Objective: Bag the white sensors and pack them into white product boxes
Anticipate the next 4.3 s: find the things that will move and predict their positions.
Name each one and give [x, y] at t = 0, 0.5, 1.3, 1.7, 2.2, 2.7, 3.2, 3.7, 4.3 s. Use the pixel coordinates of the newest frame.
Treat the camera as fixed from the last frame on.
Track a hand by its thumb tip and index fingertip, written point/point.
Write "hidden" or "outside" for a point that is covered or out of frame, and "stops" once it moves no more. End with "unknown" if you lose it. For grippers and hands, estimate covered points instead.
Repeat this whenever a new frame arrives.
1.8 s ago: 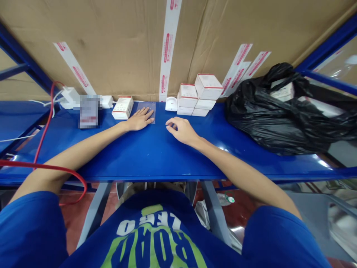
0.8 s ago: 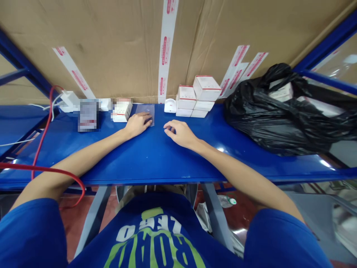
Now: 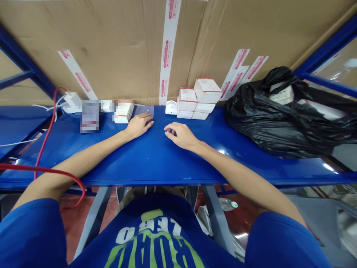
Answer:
flat clear plastic bag: [144, 113] [143, 112] [157, 139] [156, 140] [152, 139] stops
white and red product box: [208, 91] [208, 91] [208, 91] [208, 91] [208, 91] [204, 90] [166, 127] [170, 140] [150, 134]
left hand: [151, 122]/[154, 119] [151, 122]/[153, 118] [155, 151]/[155, 155] [153, 145]/[154, 134] [151, 138]/[155, 128] [155, 143]/[158, 130] [151, 140]/[155, 130] [144, 143]/[149, 133] [136, 111]/[141, 110]
right hand: [164, 133]/[162, 134] [164, 134]/[162, 134] [166, 131]/[162, 130] [163, 140]/[158, 133] [166, 128]/[161, 120] [189, 95]/[195, 85] [167, 131]/[164, 113] [173, 141]/[158, 133] [150, 144]/[152, 128]

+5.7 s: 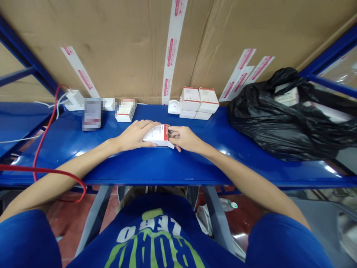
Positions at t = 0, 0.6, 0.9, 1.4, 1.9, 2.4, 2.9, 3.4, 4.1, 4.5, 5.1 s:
white and red product box: [153, 134] [157, 134] [151, 127] [123, 92] [121, 104] stops
white sensor: hidden hidden [168, 125] [167, 119] [162, 133] [158, 135] [154, 129] [154, 137] [168, 136] [172, 134] [179, 136]
crinkled clear plastic bag: hidden hidden [172, 127] [170, 119] [165, 132] [161, 134] [159, 129] [158, 138] [149, 135] stops
left hand: [158, 145]/[160, 124] [159, 147]/[161, 123] [153, 140]/[155, 117] [132, 99]/[118, 83] [133, 97]/[122, 87] [161, 133]/[160, 115] [157, 141]/[157, 121] [157, 145]/[160, 126] [138, 143]/[152, 126] [152, 138]/[156, 122] [155, 145]/[161, 133]
right hand: [166, 140]/[159, 136] [165, 137]/[163, 140] [175, 126]/[179, 130] [186, 116]/[188, 121] [176, 126]/[178, 131] [172, 129]/[174, 134] [170, 127]/[173, 129] [168, 141]/[173, 147] [182, 141]/[186, 143] [177, 136]/[171, 124] [179, 138]/[167, 129]

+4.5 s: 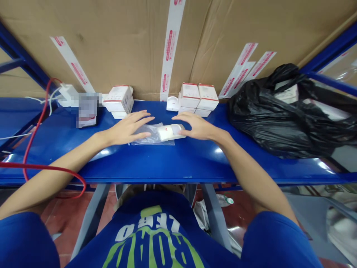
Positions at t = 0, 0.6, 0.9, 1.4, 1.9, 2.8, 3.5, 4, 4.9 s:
white sensor: [171, 132] [177, 134] [178, 134] [159, 106] stops
crinkled clear plastic bag: [147, 133] [147, 134] [148, 135] [149, 136] [149, 136] [147, 136] [154, 139] [158, 132] [160, 130]
left hand: [150, 136]/[154, 119] [153, 143]/[160, 130] [154, 144]/[160, 131] [154, 144]/[161, 132] [154, 145]/[161, 133] [149, 132]/[149, 125] [146, 128]/[144, 127] [144, 126]/[138, 127] [135, 122]/[137, 126]
right hand: [176, 134]/[169, 122] [178, 136]/[166, 127] [174, 148]/[169, 124] [157, 122]/[151, 99] [157, 113]/[151, 103] [162, 112]/[155, 104] [164, 129]/[165, 133] [170, 117]/[178, 129] [171, 116]/[178, 130]

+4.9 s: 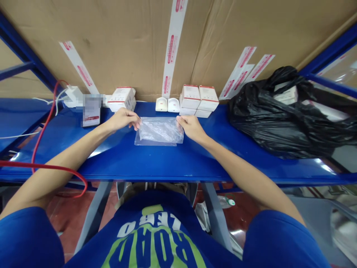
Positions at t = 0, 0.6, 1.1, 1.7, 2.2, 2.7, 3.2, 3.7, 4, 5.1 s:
crinkled clear plastic bag: [161, 130] [160, 130] [160, 129] [163, 118] [162, 118] [158, 132] [158, 136] [159, 135] [159, 135] [162, 133]
left hand: [137, 122]/[139, 126] [146, 117]/[139, 124] [143, 117]/[140, 122] [152, 128]/[147, 129] [146, 130]/[146, 128] [143, 121]/[133, 128] [160, 143]/[160, 130] [157, 137]/[158, 127] [159, 143]/[159, 128] [156, 137]/[159, 126]
right hand: [172, 116]/[179, 130] [171, 118]/[178, 131] [171, 116]/[179, 131] [175, 110]/[180, 121] [171, 119]/[178, 119] [167, 129]/[173, 127] [163, 135]/[162, 123] [158, 143]/[157, 128] [156, 147]/[158, 129] [159, 141]/[160, 126]

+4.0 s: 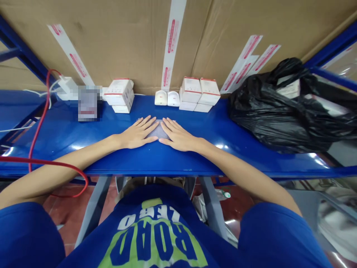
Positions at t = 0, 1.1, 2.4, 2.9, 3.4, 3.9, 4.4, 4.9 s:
white and red product box: [191, 89] [191, 89] [191, 89] [190, 90] [170, 121] [168, 128] [151, 126] [156, 124]
left hand: [158, 137]/[159, 122] [155, 131]/[158, 120] [156, 132]/[160, 122] [156, 133]/[160, 123] [155, 134]/[159, 122] [145, 131]/[151, 125] [146, 107]/[150, 106] [156, 135]/[159, 114]
right hand: [155, 142]/[157, 123] [159, 136]/[159, 121] [170, 107]/[170, 87] [183, 93]/[181, 81] [165, 132]/[160, 112] [172, 127]/[157, 123] [152, 135]/[152, 117] [168, 133]/[163, 113]

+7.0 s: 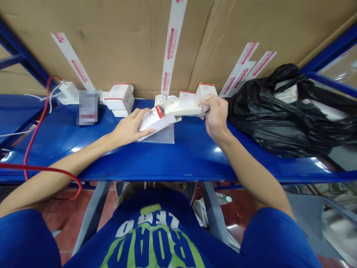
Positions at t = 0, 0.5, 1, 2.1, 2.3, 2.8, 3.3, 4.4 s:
white and red product box: [152, 121] [143, 102] [140, 107] [130, 103] stops
white sensor: [183, 107] [185, 102] [169, 124] [159, 129] [155, 129] [151, 128] stops
clear plastic sensor bag: [189, 108] [190, 104] [173, 123] [162, 129] [159, 129] stops
left hand: [154, 131]/[150, 112] [148, 107]/[148, 93] [149, 107]/[155, 100] [144, 101]/[148, 97] [159, 119]/[161, 110] [155, 136]/[158, 119] [157, 139]/[158, 120] [157, 139]/[161, 122]
right hand: [198, 96]/[205, 107] [203, 94]/[207, 107] [182, 117]/[186, 121] [172, 124]/[176, 129] [168, 127]/[171, 130] [168, 123]/[171, 126] [164, 138]/[166, 143] [164, 136]/[175, 140]

